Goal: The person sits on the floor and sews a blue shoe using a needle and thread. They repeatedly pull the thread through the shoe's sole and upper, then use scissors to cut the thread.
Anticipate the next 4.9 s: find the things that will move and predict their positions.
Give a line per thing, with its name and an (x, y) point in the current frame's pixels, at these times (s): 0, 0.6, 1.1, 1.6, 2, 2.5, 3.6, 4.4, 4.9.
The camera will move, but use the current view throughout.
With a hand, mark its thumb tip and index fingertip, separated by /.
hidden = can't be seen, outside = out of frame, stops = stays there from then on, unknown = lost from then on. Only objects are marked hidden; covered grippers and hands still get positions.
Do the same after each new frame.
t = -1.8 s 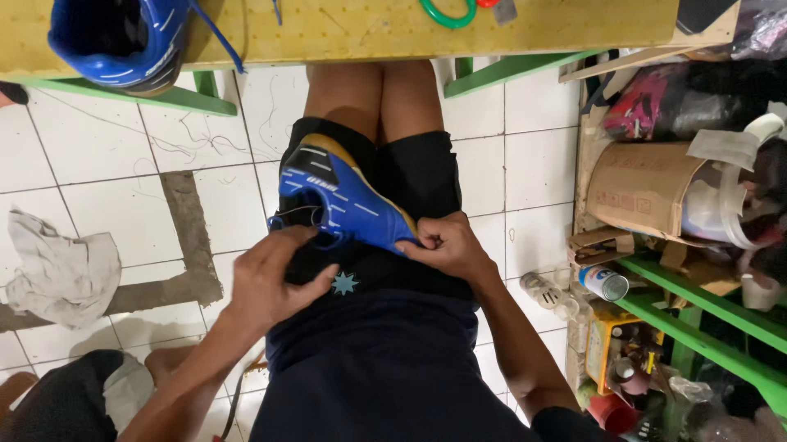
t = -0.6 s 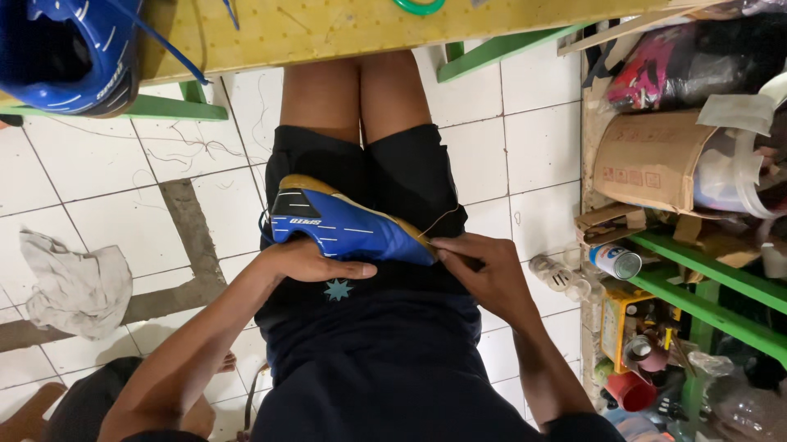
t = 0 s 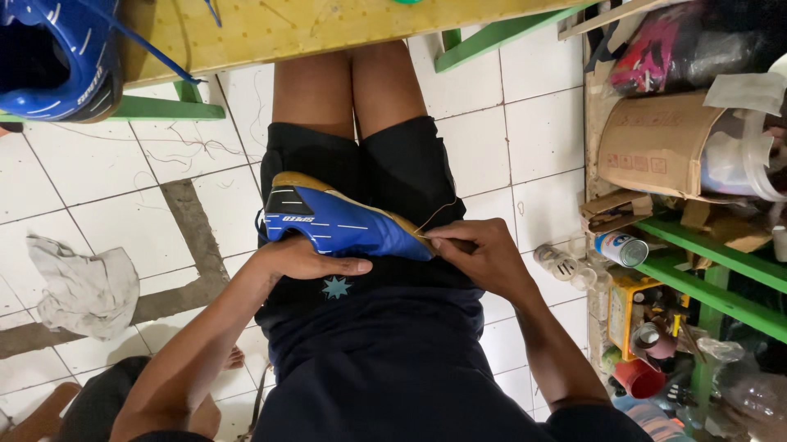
sewing awl with dark handle: (450, 242) (450, 242) (450, 247) (449, 242) (437, 237) (416, 230) (442, 210) (440, 216) (435, 225)
thin tan sewing thread: (438, 212) (438, 212) (438, 212) (438, 212) (438, 212) (438, 212) (257, 244) (319, 248) (311, 254)
left hand: (362, 264)/(379, 247) (347, 267)/(366, 245) (348, 274)/(366, 244) (354, 269)/(374, 246) (370, 266)/(380, 242) (374, 274)/(381, 249) (325, 260)/(321, 244) (303, 260)/(306, 253) (302, 261)/(304, 252)
right hand: (437, 242)/(425, 235) (435, 242)/(421, 237) (435, 245)/(417, 239) (435, 243)/(417, 237) (427, 243)/(423, 240) (412, 238)/(421, 240) (430, 214)/(432, 218) (429, 223)/(429, 231) (425, 229)/(428, 230)

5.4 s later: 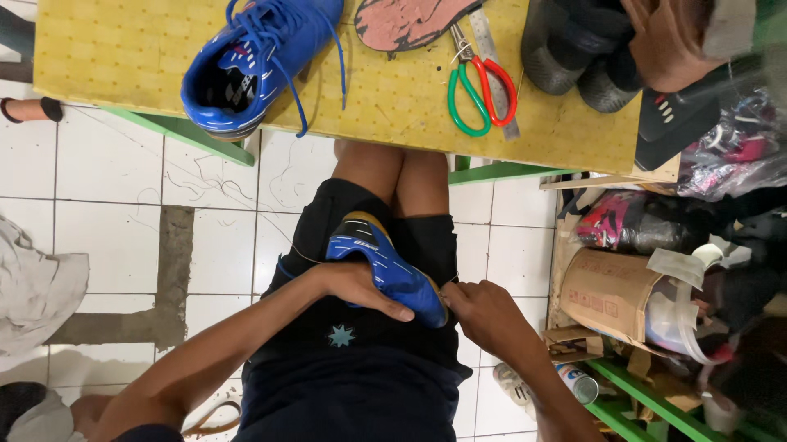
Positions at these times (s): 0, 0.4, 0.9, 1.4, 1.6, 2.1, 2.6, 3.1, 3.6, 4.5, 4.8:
blue sports shoe with tan sole: (387, 269) (385, 269) (367, 277) (362, 284) (358, 284) (360, 282) (365, 280) (363, 281) (357, 286) (347, 288) (349, 287)
sewing awl with dark handle: (448, 297) (446, 297) (445, 296) (478, 301) (467, 313) (486, 312) (515, 302) (477, 303) (440, 305) hidden hidden
thin tan sewing thread: (298, 252) (301, 256) (441, 277) (445, 293) (446, 282) (448, 303) (460, 294) (465, 301) (433, 299) (254, 292) (252, 286)
left hand: (407, 318)/(425, 307) (411, 323)/(426, 310) (377, 324)/(380, 319) (355, 316)/(358, 313) (349, 322)/(346, 308) (361, 314)/(357, 308) (357, 297)/(354, 299) (354, 295)/(351, 305) (337, 304)/(334, 325) (194, 285)/(177, 288) (193, 269)/(187, 276)
right hand: (452, 301)/(446, 298) (446, 299)/(443, 298) (442, 296)/(454, 296) (486, 288)/(478, 291) (483, 300)/(473, 301) (486, 331)/(483, 338) (486, 300)/(486, 295) (521, 293)/(519, 294) (411, 312)/(422, 292) (399, 307)/(445, 318) (402, 301)/(438, 311)

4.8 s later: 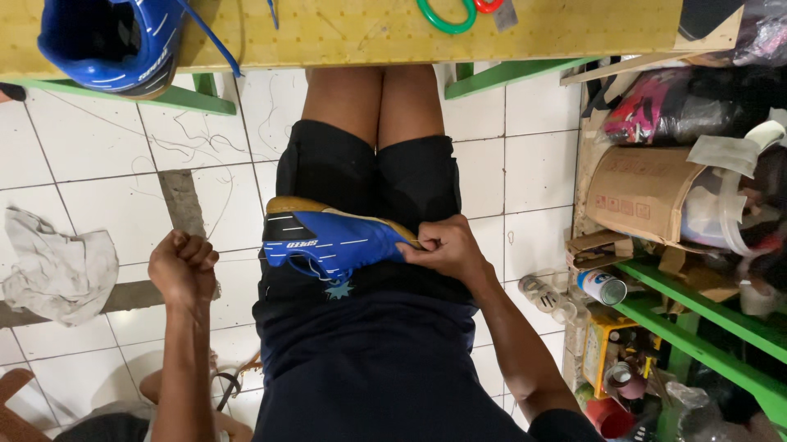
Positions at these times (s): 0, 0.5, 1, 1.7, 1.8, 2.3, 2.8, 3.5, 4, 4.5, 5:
blue sports shoe with tan sole: (338, 241) (339, 234) (359, 220) (362, 227) (362, 228) (359, 227) (355, 224) (364, 230) (360, 222) (370, 225) (367, 227)
sewing awl with dark handle: hidden hidden (457, 239) (473, 255) (473, 256) (453, 247) (455, 240) (452, 238) hidden hidden hidden
thin tan sewing thread: (240, 253) (248, 256) (331, 235) (449, 205) (449, 205) (449, 205) (449, 205) (304, 287) (431, 198) stops
left hand: (182, 242)/(176, 250) (218, 255)/(222, 256) (383, 265)/(391, 256) (383, 267)/(377, 274) (384, 267)/(377, 273) (388, 267)/(382, 270) (384, 272)/(378, 257) (286, 297)/(294, 305) (394, 246)/(388, 240) (415, 286)/(432, 253) (411, 287)/(433, 252)
right hand: (398, 247)/(439, 252) (402, 253)/(439, 261) (420, 243)/(451, 247) (455, 248)/(442, 240) (455, 250)/(442, 241) (446, 247)/(440, 250) (442, 236)/(447, 244) (450, 241)/(452, 243) (448, 228)/(452, 230) (459, 231)/(449, 226) (462, 233)/(442, 225)

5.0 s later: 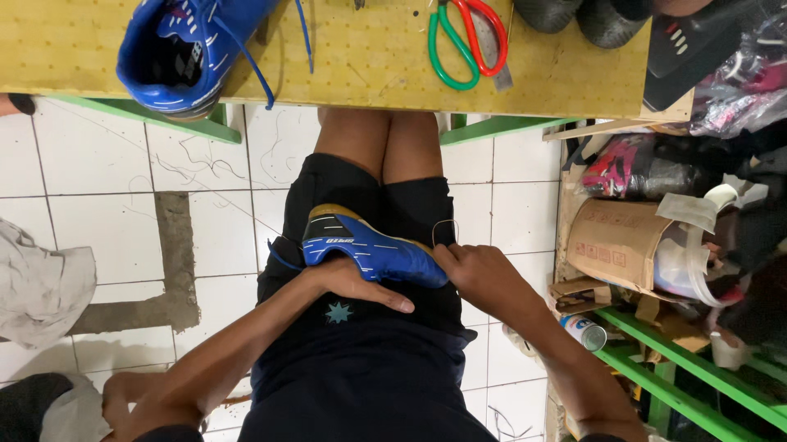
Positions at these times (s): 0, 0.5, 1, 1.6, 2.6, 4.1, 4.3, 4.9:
blue sports shoe with tan sole: (373, 250) (365, 256) (342, 286) (348, 268) (357, 243) stops
sewing awl with dark handle: hidden (446, 256) (475, 253) (467, 282) (524, 251) hidden hidden hidden
thin tan sewing thread: (443, 225) (439, 235) (443, 258) (440, 247) (455, 252) (284, 263) (283, 266) (267, 266)
left hand: (411, 308)/(432, 278) (384, 293)/(396, 276) (367, 331)/(346, 333) (341, 301)/(338, 301) (343, 269)/(339, 272) (186, 275)/(177, 277) (187, 272)/(173, 272) (193, 253)/(190, 252)
right hand: (457, 264)/(439, 255) (458, 254)/(449, 254) (482, 251)/(478, 253) (487, 258)/(478, 263) (500, 246)/(488, 240) (403, 268)/(451, 271) (405, 270)/(456, 272) (406, 257)/(447, 267)

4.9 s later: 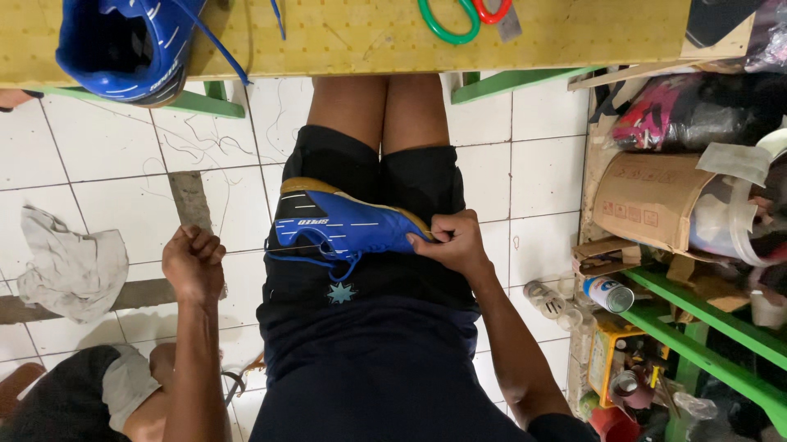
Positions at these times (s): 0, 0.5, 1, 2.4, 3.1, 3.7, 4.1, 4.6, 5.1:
blue sports shoe with tan sole: (349, 225) (348, 219) (375, 228) (367, 227) (377, 230) (376, 226) (378, 225) (386, 223) (386, 223)
sewing awl with dark handle: hidden (449, 240) hidden (451, 246) (476, 241) (474, 241) (475, 238) (464, 248) hidden
thin tan sewing thread: (264, 250) (354, 245) (465, 238) hidden hidden (326, 258) (339, 253) (287, 218) (285, 214)
left hand: (195, 239)/(190, 238) (355, 275)/(341, 243) (403, 280)/(405, 263) (404, 267)/(411, 262) (353, 290)/(360, 253) (301, 270)/(308, 265) (328, 251)/(334, 250) (400, 279)/(409, 256) (411, 288)/(431, 259)
right hand: (408, 234)/(452, 243) (408, 241)/(452, 249) (481, 214)/(478, 208) (449, 249)/(452, 249) (464, 238)/(467, 244) (459, 239)/(463, 243) (461, 235)/(464, 236) (464, 251)/(462, 252) (480, 244)/(463, 241)

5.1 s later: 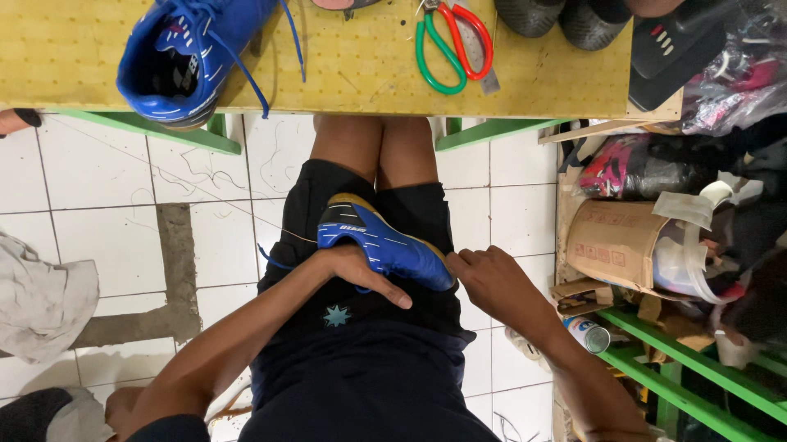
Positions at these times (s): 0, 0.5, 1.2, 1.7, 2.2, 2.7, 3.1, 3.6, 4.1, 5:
blue sports shoe with tan sole: (384, 246) (376, 246) (343, 272) (352, 266) (365, 245) (371, 234) (361, 239) (363, 233) (347, 240) (345, 242)
sewing awl with dark handle: hidden hidden (466, 253) (466, 275) (481, 262) (497, 248) (474, 251) (444, 255) (432, 260) hidden
thin tan sewing thread: (291, 233) (288, 232) (435, 249) (440, 252) (460, 255) (447, 234) (458, 260) (272, 237) (256, 265) (257, 272)
left hand: (406, 305)/(424, 281) (409, 295)/(430, 271) (375, 311)/(361, 276) (400, 314)/(390, 277) (401, 279)/(395, 258) (378, 256)/(376, 250) (373, 274)/(369, 247) (336, 259)/(343, 257) (170, 272)/(172, 271) (168, 264)/(160, 267)
right hand: (468, 270)/(452, 267) (467, 270)/(456, 266) (472, 238)/(466, 243) (466, 241)/(462, 251) (517, 246)/(512, 257) (471, 238)/(468, 220) (488, 262)/(487, 272) (414, 253)/(421, 230) (405, 259)/(410, 237) (401, 260)/(444, 276)

